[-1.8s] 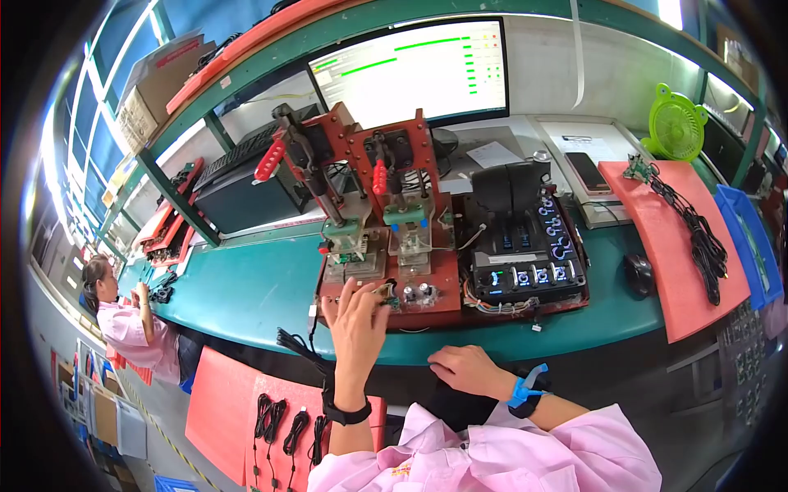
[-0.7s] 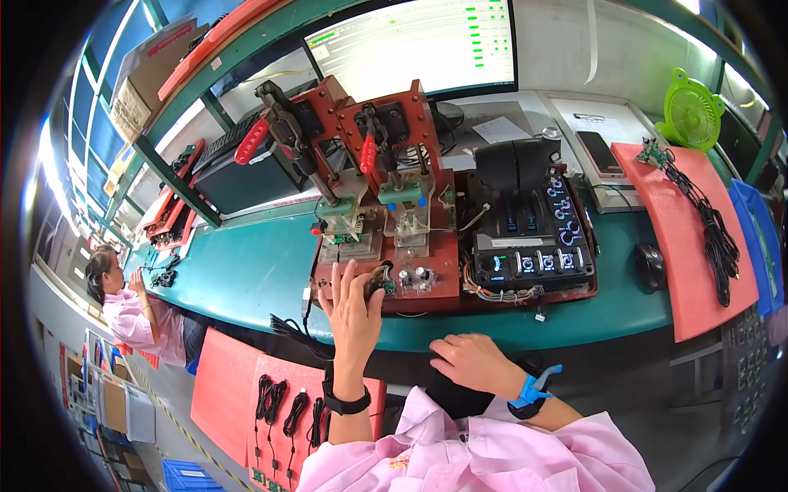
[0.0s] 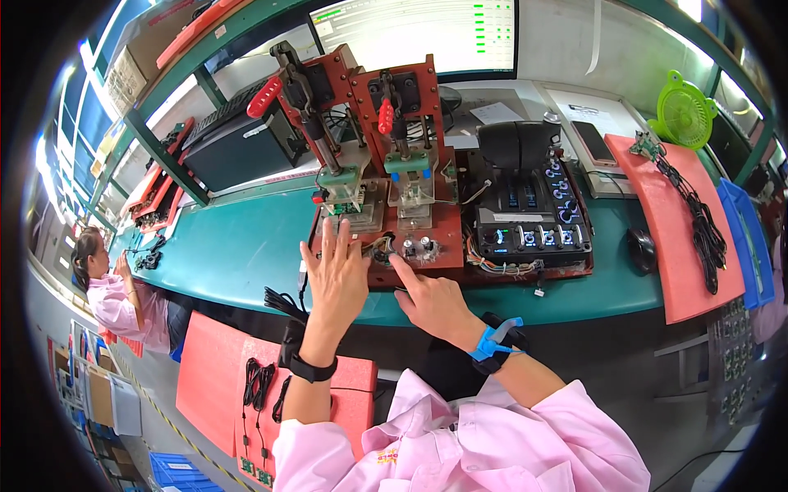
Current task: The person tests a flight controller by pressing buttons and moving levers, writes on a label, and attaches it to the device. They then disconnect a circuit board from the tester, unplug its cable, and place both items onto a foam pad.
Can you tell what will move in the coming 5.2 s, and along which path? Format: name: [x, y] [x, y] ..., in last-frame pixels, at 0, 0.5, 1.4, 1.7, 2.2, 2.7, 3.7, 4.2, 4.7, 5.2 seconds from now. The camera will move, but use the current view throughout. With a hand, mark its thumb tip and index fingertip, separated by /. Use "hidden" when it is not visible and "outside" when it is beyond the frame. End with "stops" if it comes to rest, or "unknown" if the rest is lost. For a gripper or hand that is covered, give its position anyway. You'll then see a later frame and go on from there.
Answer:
left hand: [367, 261]/[353, 240] [357, 270]/[350, 243] [423, 286]/[405, 238] [420, 286]/[405, 237] [440, 283]/[425, 236] [429, 287]/[428, 242] [471, 294]/[451, 305] [472, 301]/[455, 309] stops
right hand: [402, 296]/[397, 253] [403, 303]/[396, 258] [454, 325]/[455, 309] [460, 320]/[463, 320] [466, 321]/[469, 322] [464, 322]/[465, 320] [516, 230]/[523, 223] [503, 242]/[509, 238] [503, 240]/[497, 239] [509, 232]/[520, 233]

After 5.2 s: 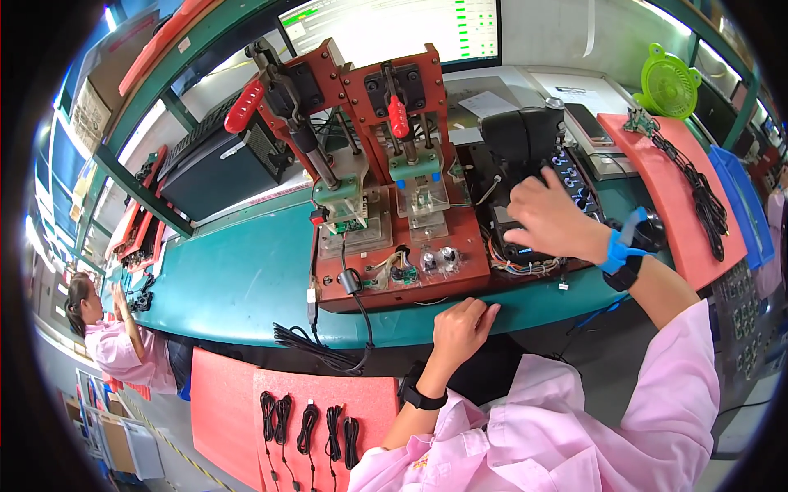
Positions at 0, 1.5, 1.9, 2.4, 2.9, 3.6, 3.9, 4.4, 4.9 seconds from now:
left hand: [497, 307]/[481, 317] [489, 307]/[476, 316] [487, 301]/[473, 312] [487, 307]/[474, 318] [489, 303]/[478, 313] [488, 303]/[477, 313] [474, 305]/[463, 317] [226, 84]/[246, 97] [214, 79]/[243, 108]
right hand: [525, 229]/[535, 228] [592, 215]/[592, 205] [593, 221]/[590, 217] [589, 227]/[590, 226] [584, 229]/[577, 222] [588, 228]/[594, 225] [585, 218]/[588, 214] stops

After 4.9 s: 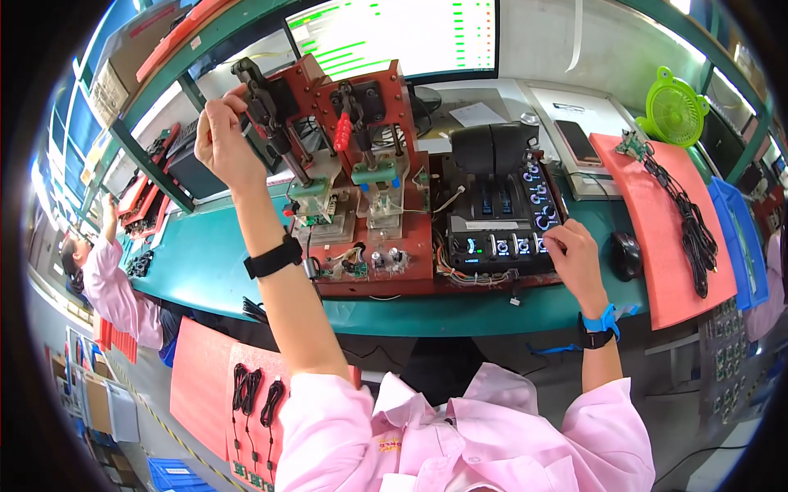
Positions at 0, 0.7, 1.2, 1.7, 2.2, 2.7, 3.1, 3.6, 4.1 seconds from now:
left hand: [208, 92]/[232, 116] [446, 302]/[440, 307] [451, 307]/[443, 312] [450, 307]/[441, 313] [424, 314]/[421, 320] [287, 313]/[276, 311] [276, 301]/[268, 301] [396, 317]/[394, 324] [442, 309]/[432, 317]
right hand: [551, 239]/[551, 236] [551, 243]/[553, 240] [553, 244]/[555, 244] [551, 248]/[556, 252] [548, 245]/[549, 239] [509, 299]/[508, 297] [473, 335]/[480, 333] [657, 172]/[659, 176] [575, 55]/[567, 58]

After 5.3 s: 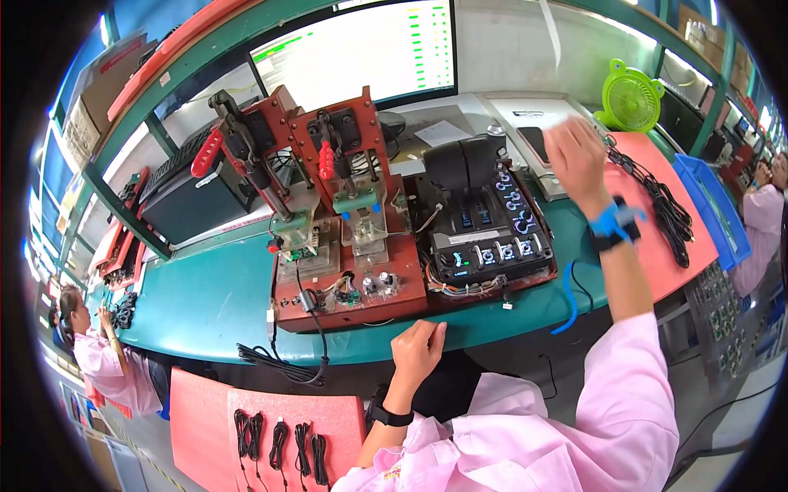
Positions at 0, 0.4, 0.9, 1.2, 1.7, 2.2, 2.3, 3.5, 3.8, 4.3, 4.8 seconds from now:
black and clear pen: [543, 221] [543, 221] [543, 221] [543, 221] [540, 209] [622, 271] [613, 271] [606, 271] [606, 270] stops
left hand: [444, 324]/[436, 332] [436, 323]/[429, 333] [432, 325]/[427, 332] [431, 325]/[427, 333] [433, 326]/[429, 333] [435, 319]/[430, 327] [432, 327]/[426, 335] [427, 324]/[424, 332] stops
right hand: [558, 127]/[564, 129] [661, 258]/[657, 252] [569, 287]/[569, 279] [571, 288]/[577, 282] [546, 225]/[553, 221] [592, 265]/[595, 277] [579, 260]/[583, 274] [570, 269]/[583, 286] unknown

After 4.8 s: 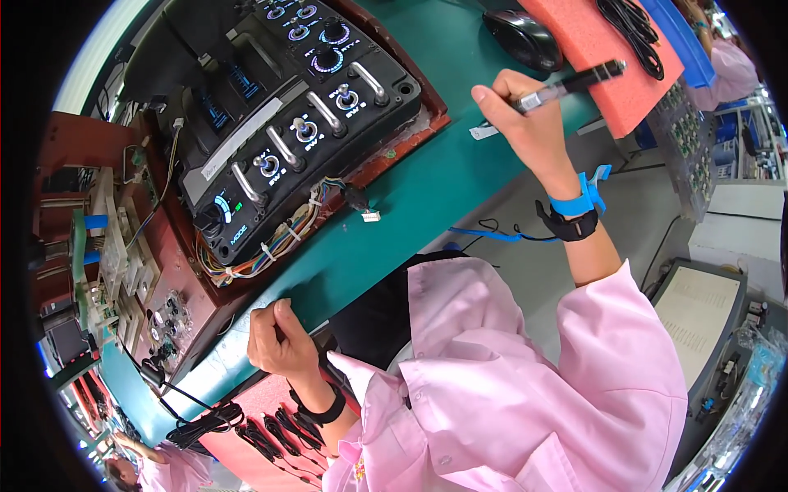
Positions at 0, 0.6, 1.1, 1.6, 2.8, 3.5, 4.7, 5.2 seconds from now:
left hand: [275, 298]/[282, 304] [274, 298]/[282, 304] [274, 299]/[279, 304] [275, 300]/[280, 305] [296, 283]/[298, 296] [280, 289]/[283, 300] unknown

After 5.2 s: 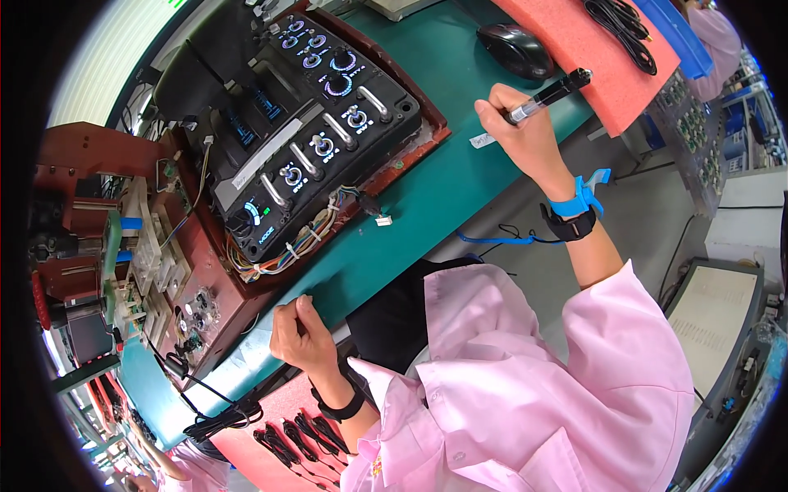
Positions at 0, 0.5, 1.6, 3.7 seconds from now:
black and clear pen: [540, 101] [563, 128] [556, 113] [562, 111]
right hand: [478, 107]/[509, 121] [490, 106]/[491, 116] [479, 111]/[508, 132] [483, 114]/[510, 131]

